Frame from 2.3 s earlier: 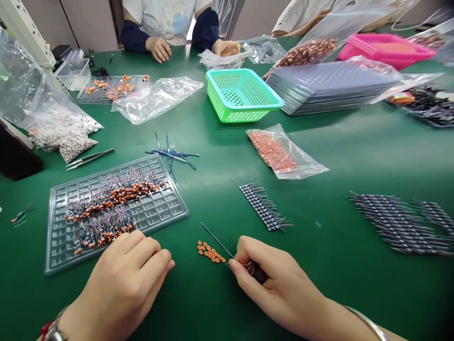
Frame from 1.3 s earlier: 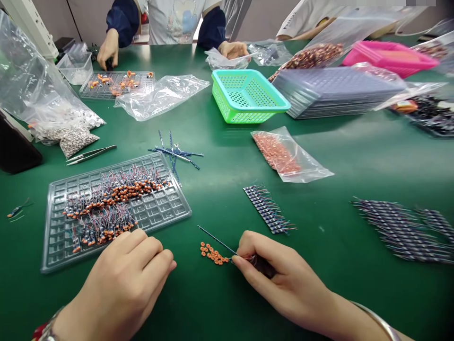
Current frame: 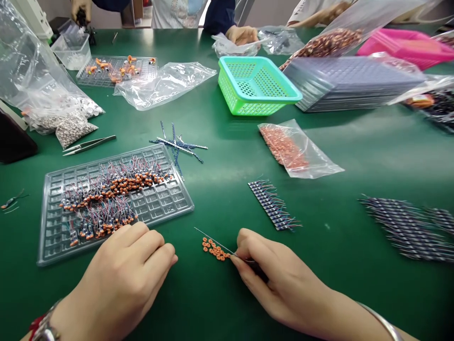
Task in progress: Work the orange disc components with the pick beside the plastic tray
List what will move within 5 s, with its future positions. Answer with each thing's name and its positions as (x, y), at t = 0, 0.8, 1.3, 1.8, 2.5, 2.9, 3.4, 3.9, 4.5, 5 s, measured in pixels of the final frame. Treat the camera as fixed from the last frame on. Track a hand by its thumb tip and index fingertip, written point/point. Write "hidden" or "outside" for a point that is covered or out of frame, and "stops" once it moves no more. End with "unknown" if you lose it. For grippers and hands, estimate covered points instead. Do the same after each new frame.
thin blue strip (pick): (216, 242) (215, 247) (212, 276) (224, 221) (216, 229) (214, 230) (212, 234) (213, 239) (210, 243) (209, 243)
left hand: (170, 253)/(172, 257) (201, 292)/(201, 275) (182, 290)/(186, 297) (106, 228)/(106, 244) (128, 229)/(117, 239) (137, 236)/(126, 237) stops
right hand: (239, 255)/(245, 274) (234, 263)/(245, 284) (234, 298)/(221, 292) (243, 239)/(237, 241) (241, 243)/(245, 258) (237, 247)/(243, 264) (235, 250)/(246, 270) (238, 256)/(252, 278) (234, 256)/(248, 277) (234, 256)/(247, 276)

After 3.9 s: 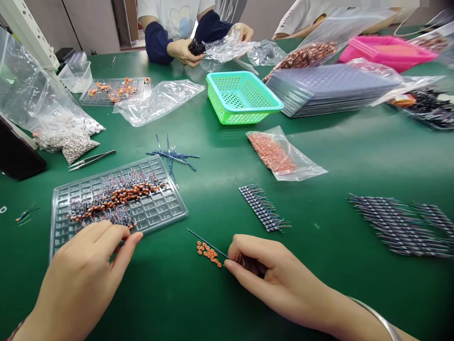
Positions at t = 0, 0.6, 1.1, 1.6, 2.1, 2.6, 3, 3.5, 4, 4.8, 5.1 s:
thin blue strip (pick): (208, 242) (205, 247) (205, 247) (200, 253) (207, 267) (215, 243) (219, 229) (214, 239) (209, 245) (208, 232) (202, 235)
left hand: (137, 242)/(129, 244) (137, 242)/(128, 248) (136, 243)/(129, 246) (139, 244)/(132, 249) (200, 300)/(204, 287) (178, 293)/(179, 303) (106, 234)/(104, 249) (115, 230)/(104, 245) (145, 246)/(142, 247) (213, 303)/(213, 256) (219, 311)/(216, 254)
right hand: (230, 258)/(243, 278) (227, 258)/(240, 277) (227, 258)/(240, 277) (225, 266)/(239, 287) (220, 274)/(233, 293) unknown

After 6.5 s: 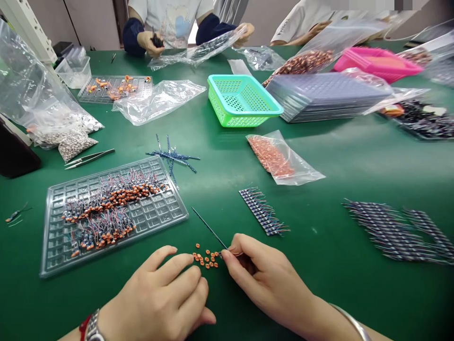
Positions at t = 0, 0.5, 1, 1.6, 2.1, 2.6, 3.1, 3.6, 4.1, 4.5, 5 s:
thin blue strip (pick): (210, 228) (210, 229) (208, 231) (207, 235) (194, 278) (200, 254) (205, 237) (205, 231) (203, 232) (194, 237) (194, 240)
left hand: (214, 310)/(207, 287) (213, 310)/(205, 291) (216, 313)/(207, 291) (204, 289)/(207, 279) (209, 308)/(205, 299) (175, 302)/(173, 308) (93, 243)/(90, 260) (131, 242)/(115, 263) (146, 252)/(132, 267) stops
right hand: (226, 249)/(235, 269) (223, 250)/(234, 270) (222, 253)/(234, 274) (225, 259)/(237, 281) (212, 309)/(207, 300) unknown

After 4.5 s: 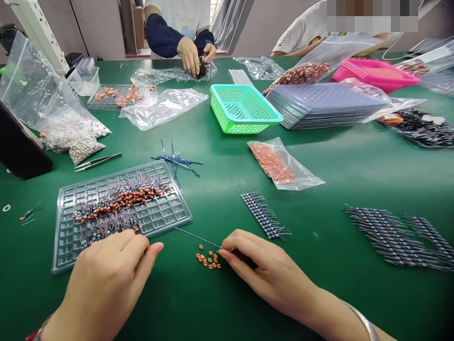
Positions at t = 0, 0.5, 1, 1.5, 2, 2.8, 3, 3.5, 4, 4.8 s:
thin blue strip (pick): (198, 238) (198, 241) (194, 241) (199, 237) (204, 233) (203, 234) (203, 234) (203, 235) (201, 241) (216, 234)
left hand: (154, 249)/(144, 260) (153, 249)/(141, 261) (153, 249)/(144, 257) (154, 248)/(144, 256) (154, 249)/(145, 254) (156, 251)/(146, 255) (155, 250)/(146, 254) (155, 252)/(146, 256) (159, 252)/(149, 265) (205, 309)/(202, 310)
right hand: (226, 249)/(227, 261) (225, 253)/(230, 269) (222, 253)/(226, 269) (223, 249)/(229, 266) (224, 250)/(232, 268) (222, 252)/(228, 269) (222, 253)/(228, 270) (222, 254)/(228, 270) (219, 258)/(227, 277) unknown

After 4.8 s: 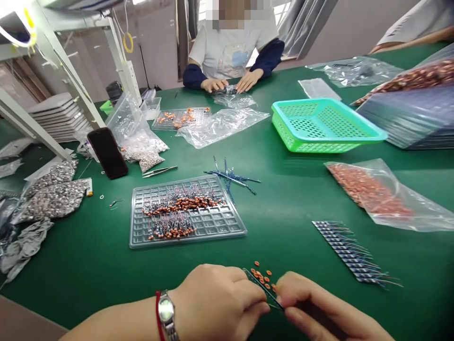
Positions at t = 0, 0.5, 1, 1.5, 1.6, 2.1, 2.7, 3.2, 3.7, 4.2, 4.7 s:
thin blue strip (pick): (281, 246) (298, 242) (247, 175) hidden hidden hidden hidden hidden hidden hidden hidden
blue circuit board panel with wires: (349, 252) (349, 252) (349, 252) (349, 237) (355, 242) (450, 311) outside (376, 301) (320, 284) (313, 281) (311, 277)
left hand: (265, 311)/(261, 314) (218, 278)/(212, 288) (156, 229)/(155, 238) (261, 244)/(249, 254) (288, 251)/(274, 259) (429, 269)/(345, 254) (323, 249)/(285, 248) (244, 274)/(251, 261) (253, 284)/(257, 256) (253, 288)/(257, 256) (257, 289)/(260, 256)

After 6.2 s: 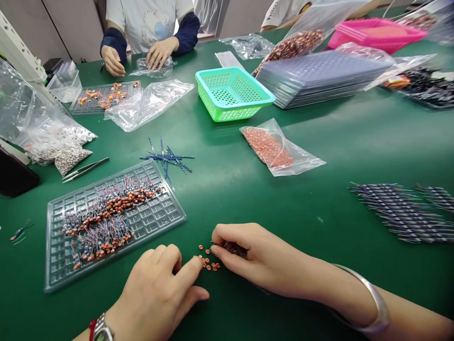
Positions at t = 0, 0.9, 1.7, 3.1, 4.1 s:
blue circuit board panel with wires: (238, 252) (236, 253) (236, 253) hidden (255, 276)
left hand: (199, 288)/(198, 265) (203, 290)/(202, 251) (207, 290)/(200, 248) (209, 288)/(198, 245) (105, 260)/(106, 268)
right hand: (214, 246)/(230, 259) (215, 248)/(230, 260) (214, 248)/(230, 262) (213, 257)/(232, 277) (216, 242)/(221, 245)

